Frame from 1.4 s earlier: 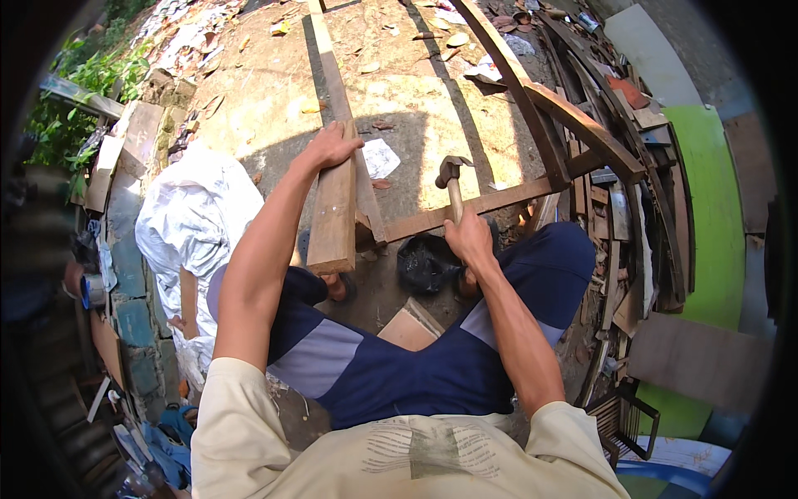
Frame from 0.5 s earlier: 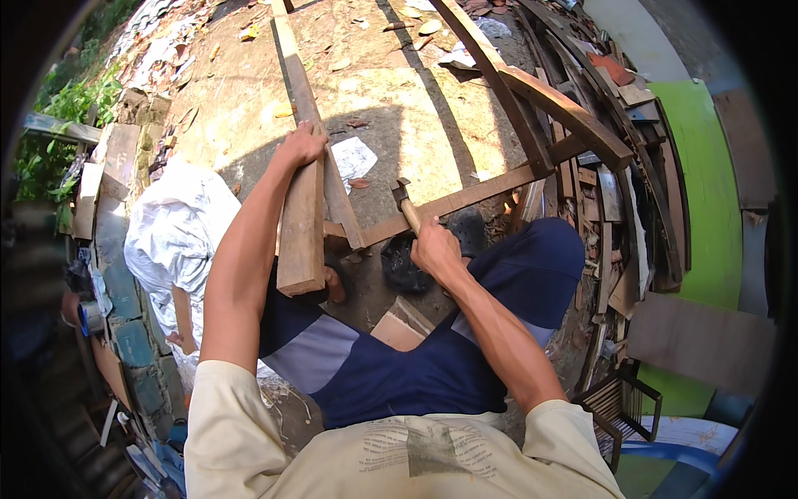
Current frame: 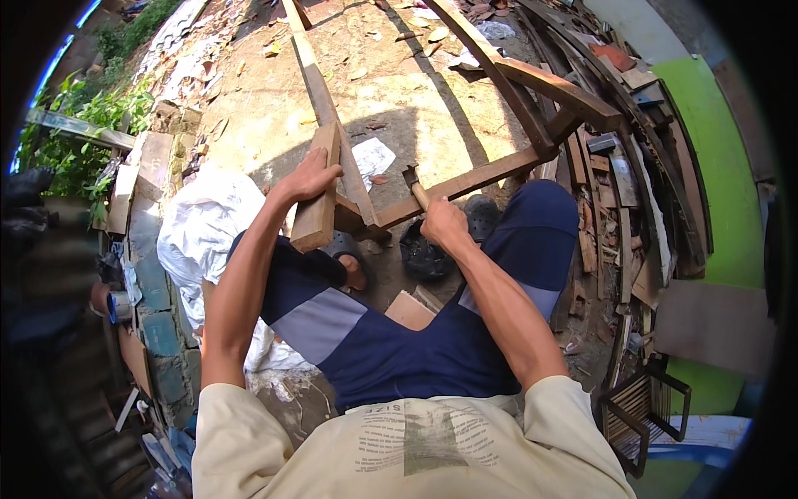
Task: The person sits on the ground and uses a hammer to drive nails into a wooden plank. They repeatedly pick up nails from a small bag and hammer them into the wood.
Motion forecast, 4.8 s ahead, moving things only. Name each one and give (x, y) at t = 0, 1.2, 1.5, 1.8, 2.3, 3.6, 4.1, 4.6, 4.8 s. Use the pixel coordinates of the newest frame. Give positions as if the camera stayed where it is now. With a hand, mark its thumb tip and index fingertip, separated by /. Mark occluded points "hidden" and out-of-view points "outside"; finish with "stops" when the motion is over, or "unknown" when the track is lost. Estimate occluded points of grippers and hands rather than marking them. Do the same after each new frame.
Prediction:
claw hammer with wooden handle: (420, 195) (457, 182) stops
small black plastic bag: (425, 253) (433, 253) (430, 255) (431, 257) (428, 264) stops
left hand: (343, 171)/(327, 160) (410, 261)/(413, 249) (409, 285)/(412, 281) (407, 267)/(401, 263) (415, 292)/(401, 267) (411, 271)/(405, 271) (400, 262)/(402, 266) (411, 280)/(400, 275) (412, 283)/(401, 277)
right hand: (433, 220)/(441, 208) (471, 210)/(475, 187) (472, 213)/(475, 195) stops

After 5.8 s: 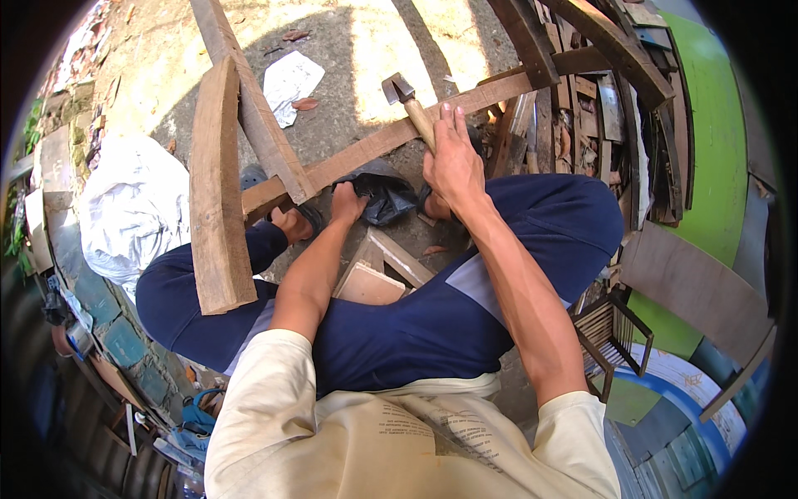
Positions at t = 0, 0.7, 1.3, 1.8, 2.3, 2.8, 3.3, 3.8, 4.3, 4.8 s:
left hand: (365, 199)/(352, 188) (359, 189)/(351, 190) (342, 189)/(340, 185) (344, 202)/(337, 198) (342, 192)/(337, 194) (341, 197)/(338, 194) (349, 202)/(345, 200) (345, 194)/(343, 191) (347, 171)/(342, 162) (339, 171)/(340, 160)

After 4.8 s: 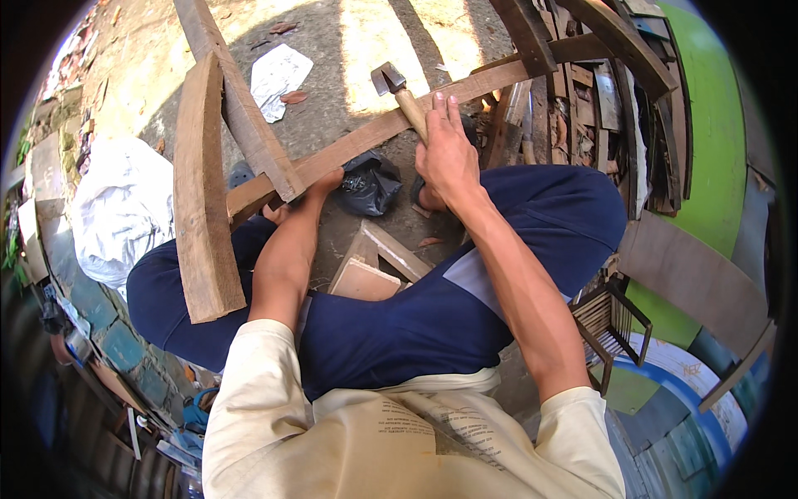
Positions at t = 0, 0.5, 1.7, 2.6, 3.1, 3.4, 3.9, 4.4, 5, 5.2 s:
claw hammer with wooden handle: (408, 102) (405, 103) (403, 91) (400, 88) (398, 88) (396, 91) (402, 94) stops
small black plastic bag: (369, 185) (369, 184) (380, 220) (380, 220) (380, 220) (372, 192) (364, 196) (374, 189) (367, 195) (366, 194)
thin metal nail: hidden hidden (344, 197) (351, 261) hidden hidden hidden hidden hidden hidden
left hand: (331, 163)/(331, 152) (335, 173)/(335, 159) (346, 186)/(351, 187) (332, 255)/(356, 229) (358, 179)/(356, 181) (353, 176)/(337, 165) (380, 224)/(378, 213) (363, 201)/(355, 190) (362, 218)/(363, 213) (359, 215)/(353, 206)
right hand: (424, 142)/(430, 123) (426, 141)/(430, 123) (416, 132)/(427, 105) (411, 126)/(423, 96) (412, 129)/(422, 101) (414, 132)/(422, 105) (418, 135)/(428, 111) (420, 139)/(431, 117) stops

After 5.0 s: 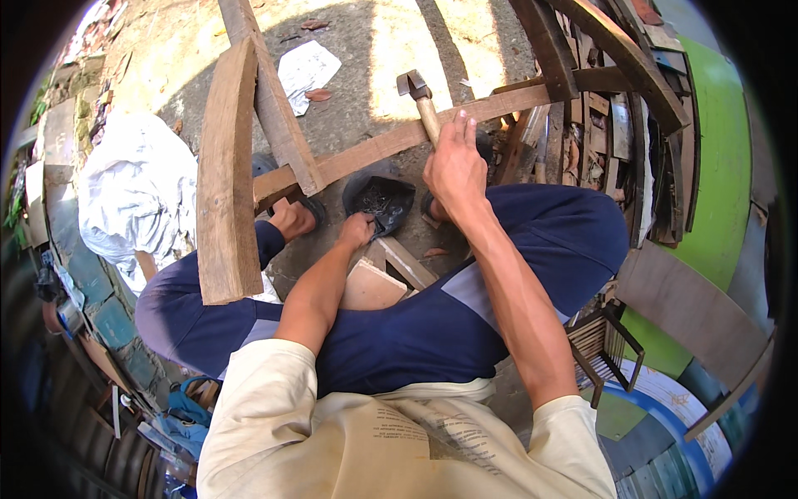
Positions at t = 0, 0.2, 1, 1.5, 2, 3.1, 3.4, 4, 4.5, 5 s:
left hand: (370, 222)/(372, 218) (368, 219)/(363, 210) (354, 211)/(344, 205) (362, 201)/(351, 204) (358, 199)/(365, 197) (363, 187)/(375, 184) (361, 185)/(360, 186) (383, 220)/(378, 201) (378, 208)/(375, 206) (370, 213)/(364, 210)

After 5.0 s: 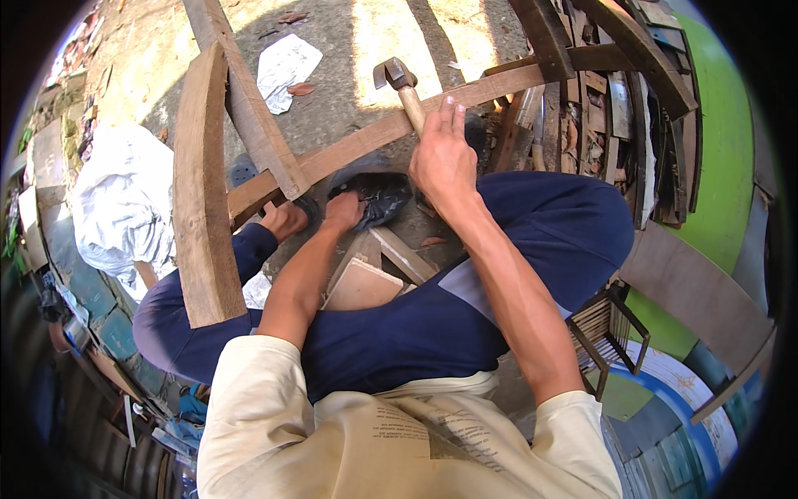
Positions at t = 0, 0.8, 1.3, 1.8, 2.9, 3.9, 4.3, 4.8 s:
claw hammer with wooden handle: (411, 102) (411, 101) (412, 100) (412, 88) (313, 66) (315, 58) stops
left hand: (363, 205)/(358, 202) (359, 181)/(361, 181) (344, 168)/(348, 163) (382, 224)/(384, 212) (214, 47)/(213, 46) (207, 61)/(206, 54) stops
right hand: (427, 141)/(439, 121) (425, 142)/(438, 121) (424, 140)/(435, 116) (422, 130)/(435, 103) (285, 94)/(285, 94) (289, 86)/(304, 96) stops

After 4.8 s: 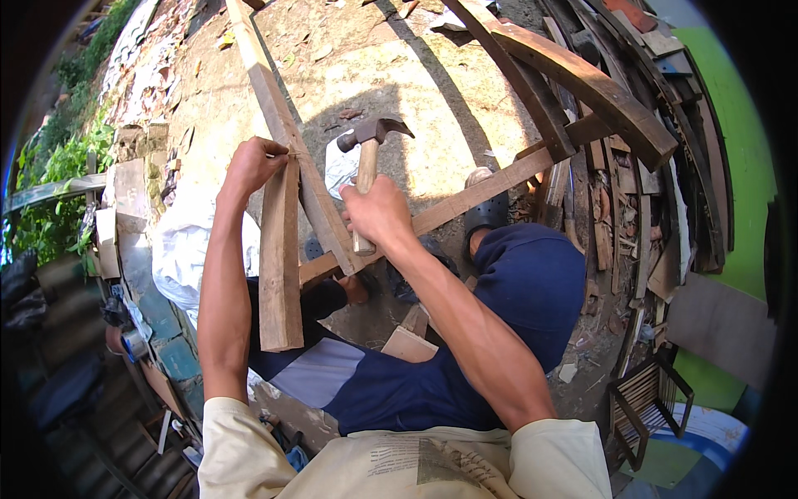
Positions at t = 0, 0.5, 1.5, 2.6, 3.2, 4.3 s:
claw hammer with wooden handle: (368, 165) (367, 165) (365, 168) (362, 179) (355, 178) (287, 134)
thin metal nail: (291, 155) (292, 158) (290, 156) (276, 164) (281, 148) (289, 148)
left hand: (282, 158)/(282, 149) (281, 160)/(282, 153) (277, 157)/(278, 153) (263, 167)/(262, 164) (278, 147)/(277, 145) (286, 151)/(288, 145)
right hand: (348, 189)/(362, 191) (348, 190)/(362, 192) (349, 192)/(363, 189) (344, 205)/(350, 196) (338, 200)/(351, 206) (292, 172)/(316, 150)

